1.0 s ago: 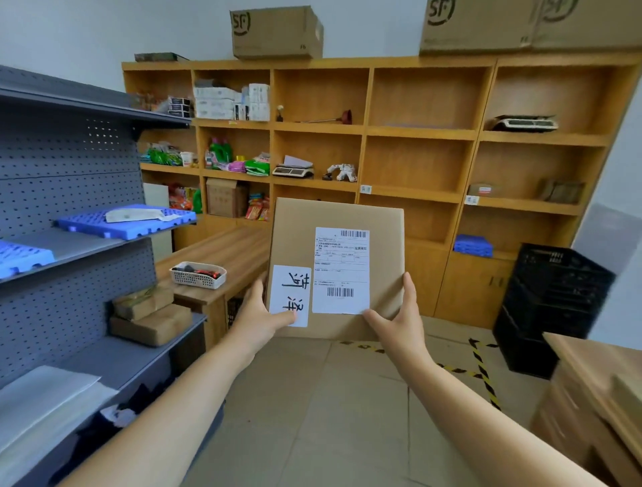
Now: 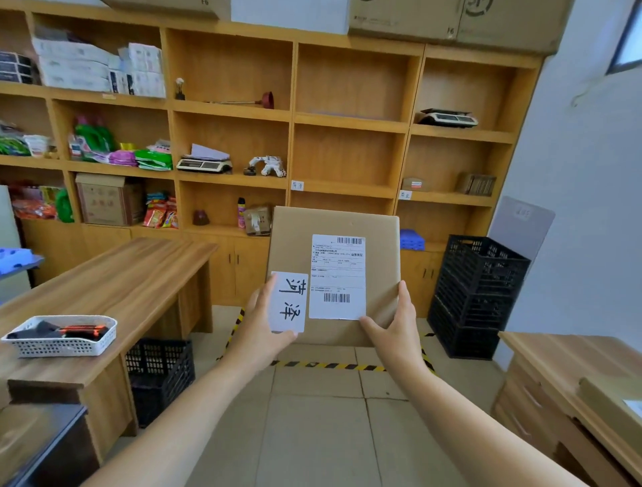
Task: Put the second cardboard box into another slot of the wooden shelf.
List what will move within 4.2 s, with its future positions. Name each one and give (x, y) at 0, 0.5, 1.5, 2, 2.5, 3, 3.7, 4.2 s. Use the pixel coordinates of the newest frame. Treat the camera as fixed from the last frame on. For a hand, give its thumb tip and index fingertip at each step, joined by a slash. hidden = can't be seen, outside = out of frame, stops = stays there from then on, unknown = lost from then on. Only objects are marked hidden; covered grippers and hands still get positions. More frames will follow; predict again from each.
brown cardboard box with white labels: (334, 277) (315, 254) (304, 200) (304, 196) (315, 186) (310, 176) (305, 163) (306, 166)
left hand: (296, 330)/(273, 272) (291, 289)/(276, 250) (290, 217)/(282, 197) (291, 209)/(286, 194) (306, 199)/(299, 185) (302, 189)/(296, 176) (299, 174)/(294, 163) (301, 170)/(299, 162)
right hand: (361, 313)/(404, 278) (335, 277)/(365, 254) (315, 213)/(327, 202) (312, 206)/(322, 197) (323, 194)/(330, 186) (317, 185)/(323, 177) (309, 173)/(315, 165) (313, 174)/(315, 167)

